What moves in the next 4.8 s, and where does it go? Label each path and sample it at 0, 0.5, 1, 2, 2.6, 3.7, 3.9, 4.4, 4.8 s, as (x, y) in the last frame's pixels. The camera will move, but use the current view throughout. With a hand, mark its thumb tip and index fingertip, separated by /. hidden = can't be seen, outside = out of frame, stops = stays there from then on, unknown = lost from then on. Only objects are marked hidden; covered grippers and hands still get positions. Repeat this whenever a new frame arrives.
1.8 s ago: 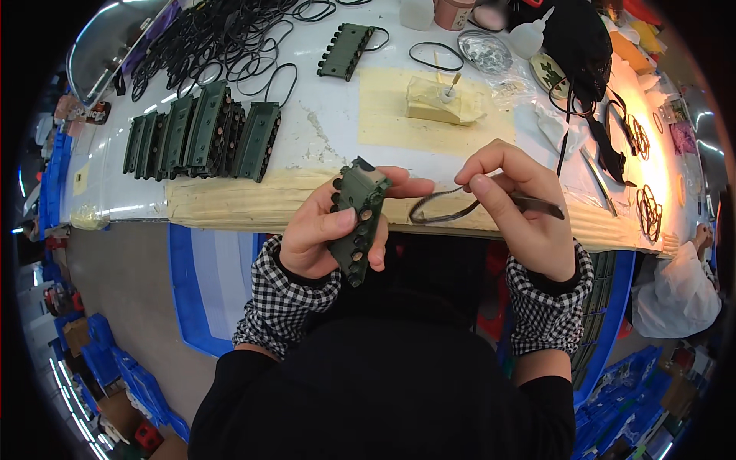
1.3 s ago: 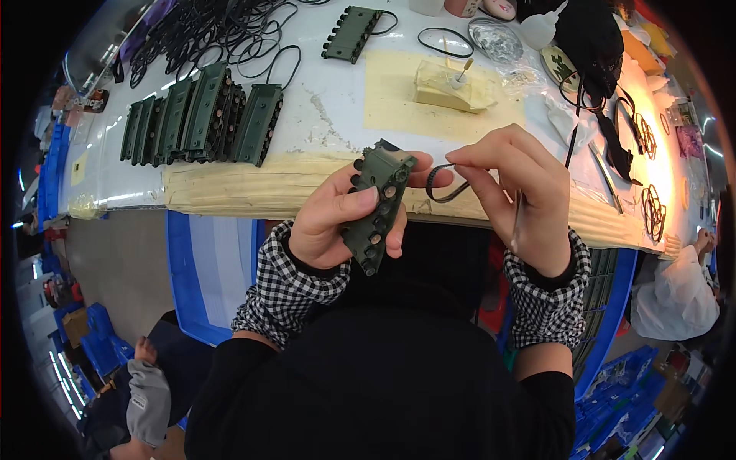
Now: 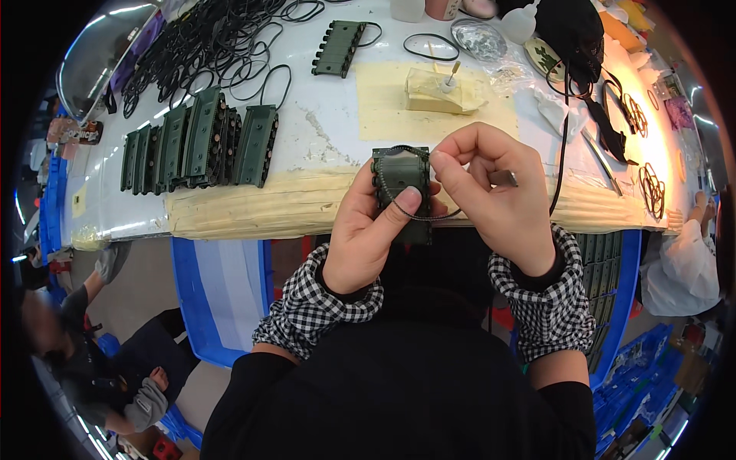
black rubber track loop: (419, 184) (422, 182) (413, 181) (397, 190) (427, 191) (419, 197) (419, 199) (424, 200) (425, 202)
metal tweezers: (501, 178) (493, 173) (488, 206) (502, 227) (516, 215) (494, 201) (485, 210) (488, 211) (491, 211)
left hand: (411, 190)/(416, 157) (403, 182)/(412, 154) (398, 179)/(403, 148) (389, 181)/(419, 163) (412, 196)/(415, 153) (404, 193)/(409, 163) (406, 192)/(405, 162) (407, 201)/(408, 168) (411, 199)/(411, 170)
right hand: (440, 160)/(444, 161) (436, 163)/(438, 159) (428, 174)/(424, 157) (437, 183)/(427, 157) (461, 178)/(445, 171) (432, 176)/(433, 192) (424, 184)/(433, 201) (428, 187)/(435, 201) (431, 191)/(435, 206)

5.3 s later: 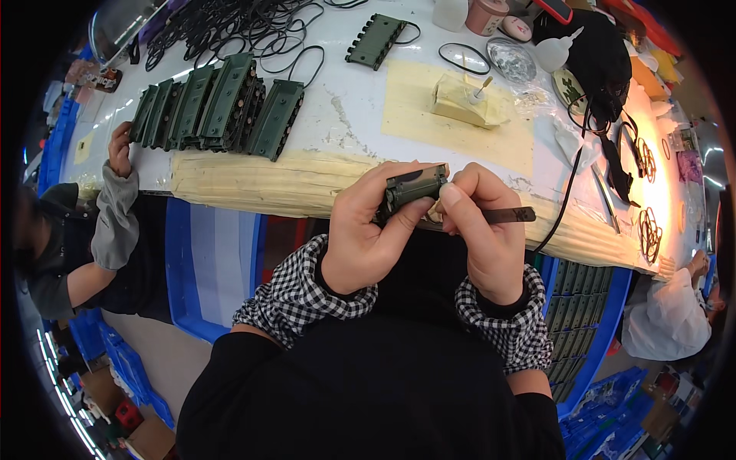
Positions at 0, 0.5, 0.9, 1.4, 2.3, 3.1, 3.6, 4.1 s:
green toy tank chassis: (413, 190) (387, 181) (382, 186) (375, 195) (376, 186) (376, 181) (378, 171) (393, 168)
black rubber track loop: (439, 200) (414, 185) (404, 194) (386, 205) (388, 191) (387, 185) (389, 170) (404, 168)
metal tweezers: (499, 215) (428, 258) (403, 273) (432, 305) (444, 294) (460, 292) (451, 278) (450, 274)
left hand: (423, 203)/(429, 167) (400, 177)/(415, 174) (382, 177)/(405, 180) (348, 153)/(375, 159) (350, 136)/(376, 136) (345, 133)/(370, 132) (347, 127)/(369, 127) (358, 121)/(384, 123)
right hand: (442, 190)/(451, 211) (409, 196)/(427, 206) (391, 208)/(407, 210) (389, 262)/(412, 249) (426, 246)/(427, 235) (418, 243)/(416, 233) (409, 223)/(431, 207) (417, 219)/(439, 194)

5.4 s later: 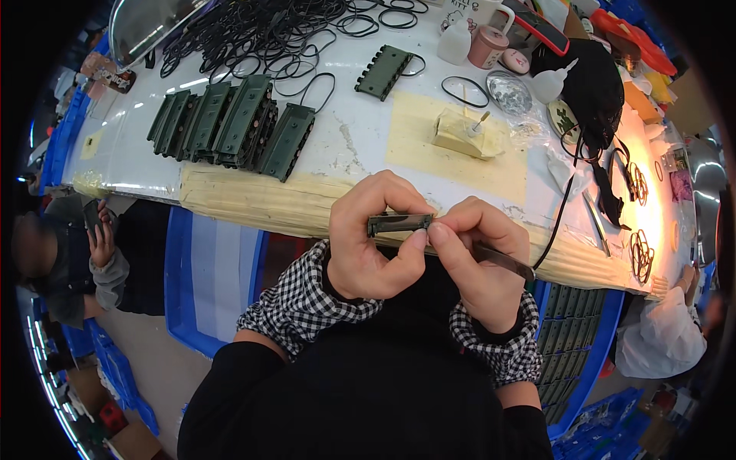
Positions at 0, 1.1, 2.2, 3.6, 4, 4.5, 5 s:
green toy tank chassis: (400, 225) (390, 216) (392, 223) (415, 239) (416, 242) (414, 243) (408, 237)
black rubber track loop: (428, 222) (411, 223) (418, 220) (415, 241) (417, 244) (415, 246) (410, 239)
metal tweezers: (498, 258) (488, 275) (487, 265) (523, 222) (520, 223) (524, 222) (558, 178)
glue needle applicator: (481, 121) (481, 121) (481, 121) (455, 187) (451, 187) (455, 187) (505, 130)
left hand: (420, 232)/(418, 213) (393, 214)/(410, 208) (411, 231)/(409, 210) (395, 191)/(428, 202) (396, 195)/(429, 212) (394, 196)/(426, 211) (392, 192)/(421, 197)
right hand: (429, 233)/(436, 233) (435, 226)/(436, 220) (425, 229)/(430, 227) (490, 169)/(474, 168) (482, 170)/(469, 172) (486, 168)/(471, 170) (525, 123)/(520, 125)

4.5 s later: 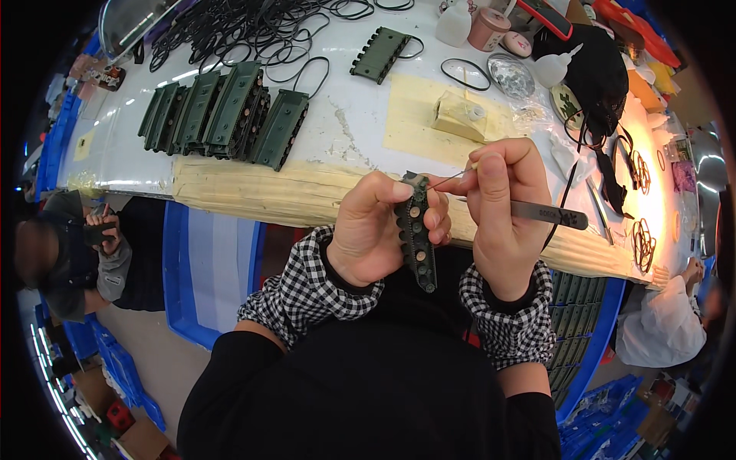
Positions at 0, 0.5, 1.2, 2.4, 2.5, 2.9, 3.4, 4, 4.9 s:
green toy tank chassis: (416, 232) (410, 225) (412, 228) (392, 189) (399, 190) (402, 189) (400, 189) (401, 185) (408, 191)
black rubber track loop: (417, 235) (411, 228) (413, 230) (418, 188) (424, 189) (427, 187) (426, 187) (416, 187) (436, 194)
metal tweezers: (531, 212) (565, 165) (529, 203) (544, 218) (539, 225) (526, 237) (526, 236) (502, 127) (498, 241)
glue needle applicator: (459, 174) (510, 114) (454, 167) (470, 168) (465, 173) (454, 181) (453, 180) (482, 109) (482, 101)
left hand: (395, 183)/(428, 198) (392, 179)/(423, 184) (392, 177)/(427, 184) (414, 201)/(403, 173) (418, 203)/(408, 172) (421, 205)/(409, 168) (420, 205)/(408, 169) (387, 144)/(411, 153) (428, 198)/(422, 178)
right hand: (492, 154)/(475, 155) (531, 107)/(525, 109) (480, 147)/(468, 148) (502, 150)/(495, 148) (496, 155)/(485, 154) (473, 168)/(469, 164) (467, 163)/(469, 160) (489, 100)/(497, 99) (444, 205)/(456, 182)

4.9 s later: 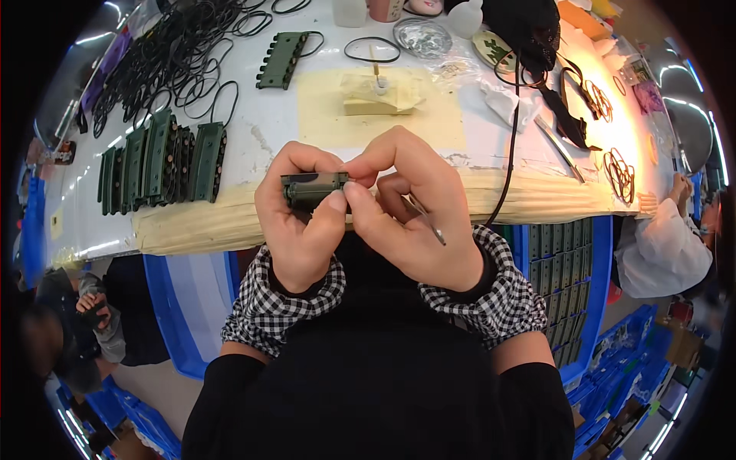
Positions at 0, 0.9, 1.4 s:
green toy tank chassis: (314, 191) (331, 221) (341, 221)
black rubber track loop: (344, 185) (331, 223) (341, 224)
left hand: (336, 192)/(331, 173) (290, 193)/(315, 189) (297, 190)/(325, 190)
right hand: (354, 194)/(357, 167) (612, 107)/(611, 108) (621, 80)/(623, 72)

